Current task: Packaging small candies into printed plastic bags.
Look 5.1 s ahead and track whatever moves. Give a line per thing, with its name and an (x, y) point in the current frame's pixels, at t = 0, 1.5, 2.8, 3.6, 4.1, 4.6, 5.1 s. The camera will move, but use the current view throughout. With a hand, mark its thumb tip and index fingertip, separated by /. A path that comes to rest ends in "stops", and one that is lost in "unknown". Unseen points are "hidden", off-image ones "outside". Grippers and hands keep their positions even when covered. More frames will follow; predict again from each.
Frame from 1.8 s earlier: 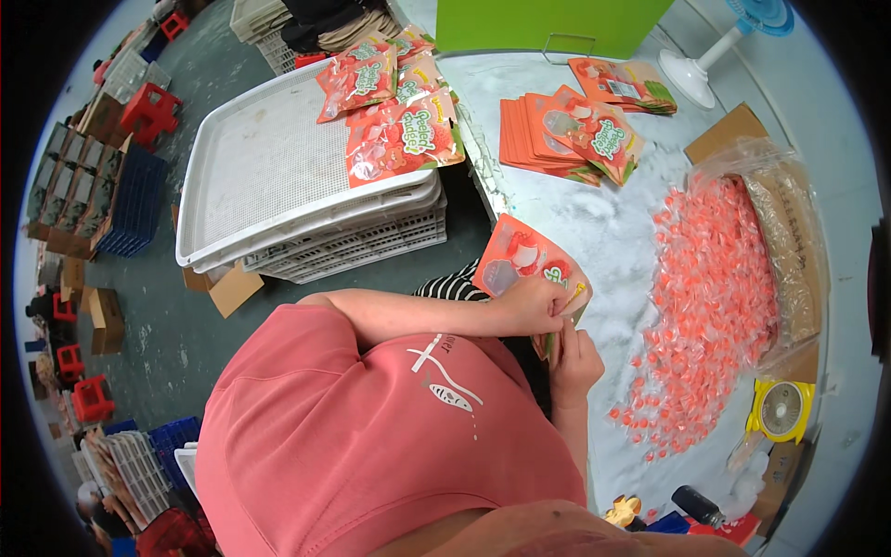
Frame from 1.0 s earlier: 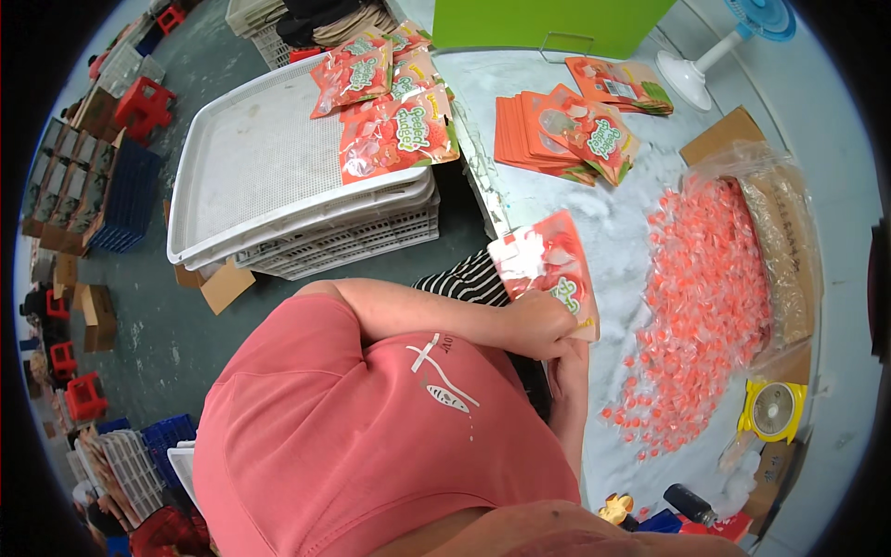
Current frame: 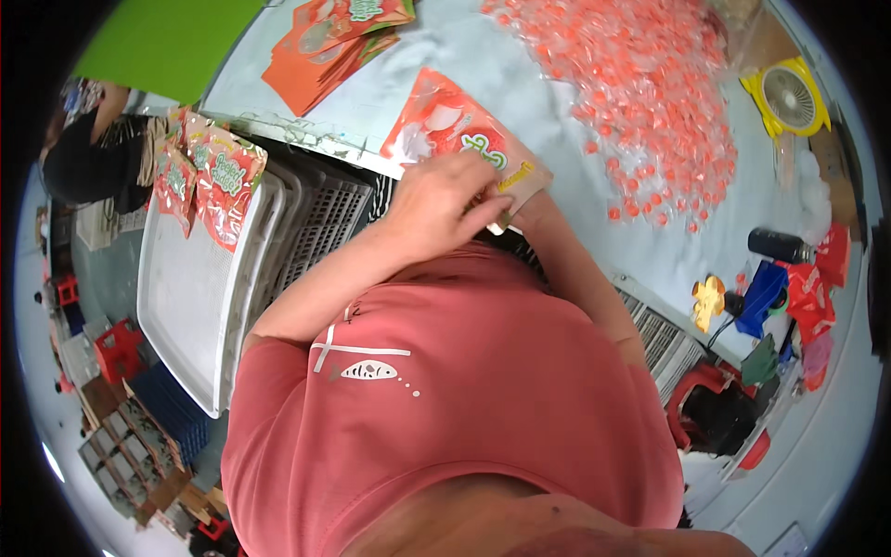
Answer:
red printed Peeled Fudge candy bag: (464, 143) (411, 231) (410, 243) (419, 243) (417, 243) (416, 238) (426, 240)
left hand: (502, 212)/(497, 188) (399, 216)/(402, 208) (394, 234)/(398, 229) (399, 234)/(404, 229) (394, 237)/(398, 231) (393, 233)/(397, 229) (400, 242)/(406, 233)
right hand: (479, 149)/(459, 135) (558, 170)/(567, 147) (536, 176)/(547, 149) (514, 168)/(517, 139) (420, 111)/(421, 77) (548, 169)/(562, 147) (482, 142)/(485, 113)

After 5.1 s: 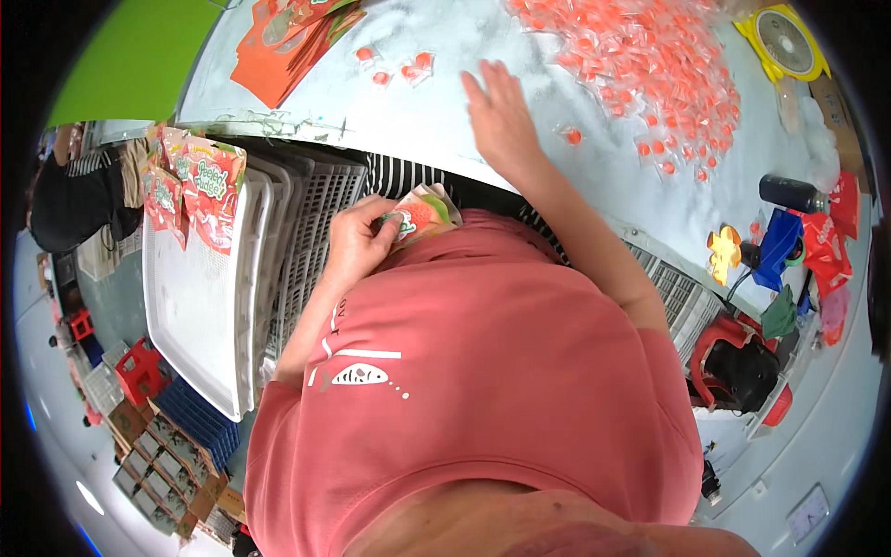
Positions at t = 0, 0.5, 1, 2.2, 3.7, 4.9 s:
right hand: (466, 106)/(464, 76) (580, 107)/(589, 88) (592, 139)/(590, 121) (590, 137)/(604, 117) (613, 172)/(627, 151) (554, 94)/(571, 69)

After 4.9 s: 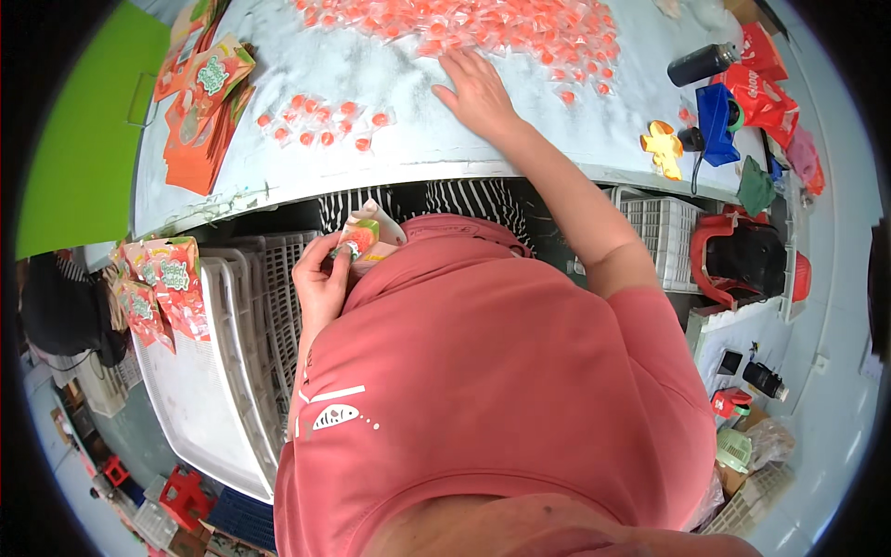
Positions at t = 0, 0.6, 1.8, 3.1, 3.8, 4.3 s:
red printed Peeled Fudge candy bag: (366, 238) (367, 236) (366, 239) (371, 240) (310, 247) (281, 207)
handful of wrapped red candies: hidden hidden hidden (437, 121) (362, 124) (370, 113)
left hand: (343, 247)/(343, 235) (349, 245)/(349, 233) (344, 248)/(347, 234) (347, 249)/(350, 236) (289, 249)/(286, 237) (262, 209)/(256, 192)
right hand: (439, 86)/(443, 58) (485, 101)/(491, 80) (575, 90)/(583, 74) (436, 155)/(440, 94) (363, 146)/(354, 110) (367, 119)/(358, 107)

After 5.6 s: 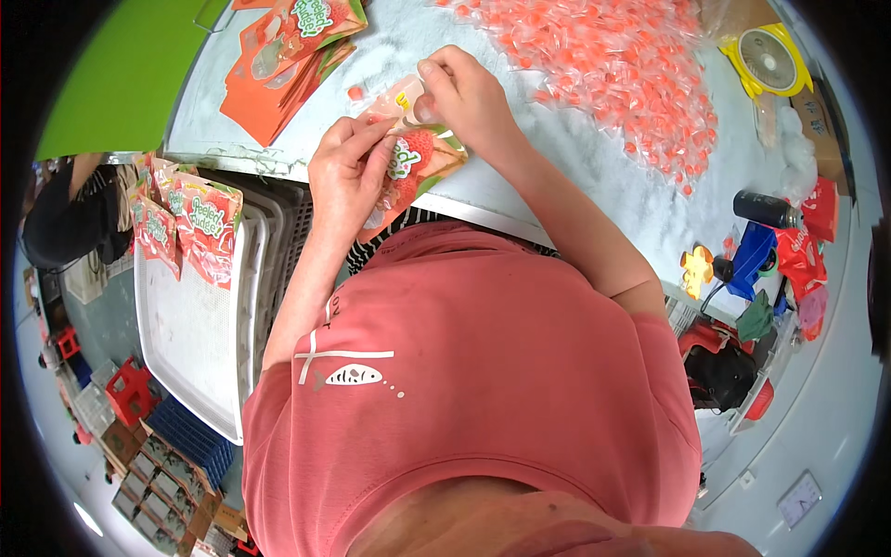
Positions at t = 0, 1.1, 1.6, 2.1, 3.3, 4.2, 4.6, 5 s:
red printed Peeled Fudge candy bag: (405, 156) (311, 146) (287, 172) (296, 175) (372, 145) (336, 126) (367, 143) (401, 163)
handful of wrapped red candies: (429, 103) (311, 145) (289, 168) hidden hidden hidden hidden hidden
cluster of wrapped red candies: (398, 112) (398, 112) (366, 114) (374, 123) (386, 93) (344, 125) hidden hidden
left hand: (390, 138)/(391, 123) (288, 166)/(282, 150) (267, 194)/(260, 181) (275, 194)/(268, 180) (351, 128)/(350, 111) (313, 150)/(305, 133) (336, 149)/(330, 126) (387, 152)/(387, 132)
right hand: (420, 69)/(431, 71) (446, 128)/(456, 82) (369, 144)/(340, 98) (368, 131)/(370, 122) (375, 64)/(384, 54) (436, 106)/(433, 84) (440, 91)/(442, 74) (420, 160)/(415, 143)

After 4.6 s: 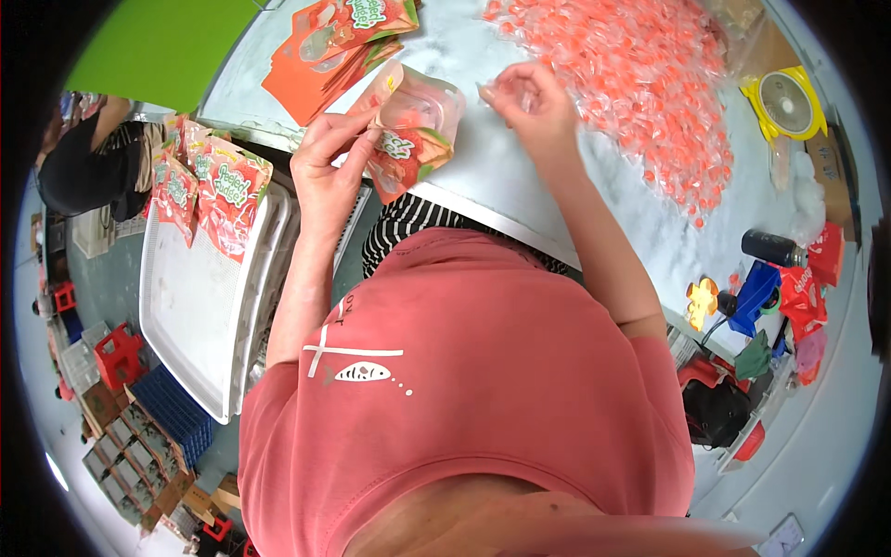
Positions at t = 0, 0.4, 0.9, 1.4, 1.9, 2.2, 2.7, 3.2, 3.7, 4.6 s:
red printed Peeled Fudge candy bag: (408, 134) (439, 157) (442, 209) (481, 220) (468, 230) (488, 217) (496, 233) (498, 245) (499, 240) (477, 196)
left hand: (376, 134)/(376, 111) (425, 145)/(429, 126) (418, 156)/(431, 161) (461, 180)/(466, 185) (461, 201)/(475, 196) (448, 196)/(465, 190) (478, 204)/(482, 198) (495, 224)/(498, 221) (497, 205)/(498, 197) (415, 150)/(434, 144)
right hand: (481, 98)/(485, 82) (458, 155)/(455, 139) (472, 228)/(459, 211) (494, 274)/(499, 252) (482, 285)/(473, 253) (517, 241)/(517, 206) (535, 216)/(528, 191) (510, 230)/(523, 227) (523, 216)/(525, 209) (546, 179)/(529, 175)

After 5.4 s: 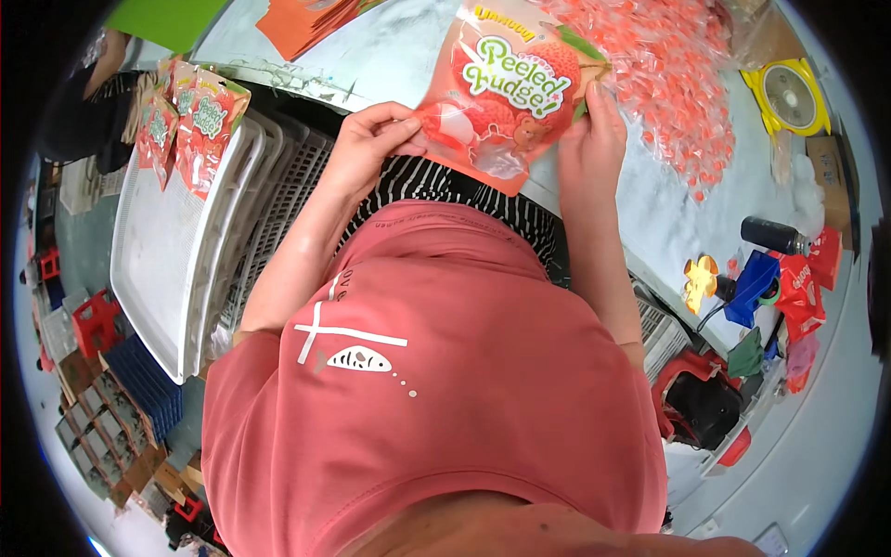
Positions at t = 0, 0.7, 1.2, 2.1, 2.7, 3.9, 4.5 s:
red printed Peeled Fudge candy bag: (505, 91) (418, 113) (377, 92) (407, 93) (174, 140) (192, 128) (199, 110)
left hand: (416, 124)/(423, 121) (353, 123)/(364, 122) (317, 110)/(332, 108) (347, 110)/(366, 111) (142, 182)/(156, 178) (166, 138)/(158, 140) (173, 122)/(163, 130)
right hand: (592, 88)/(571, 72) (501, 75)/(480, 70) (459, 117)/(444, 117) (455, 141)/(452, 135) (431, 162)/(418, 137) (437, 170)/(428, 158) (435, 146)/(424, 134)

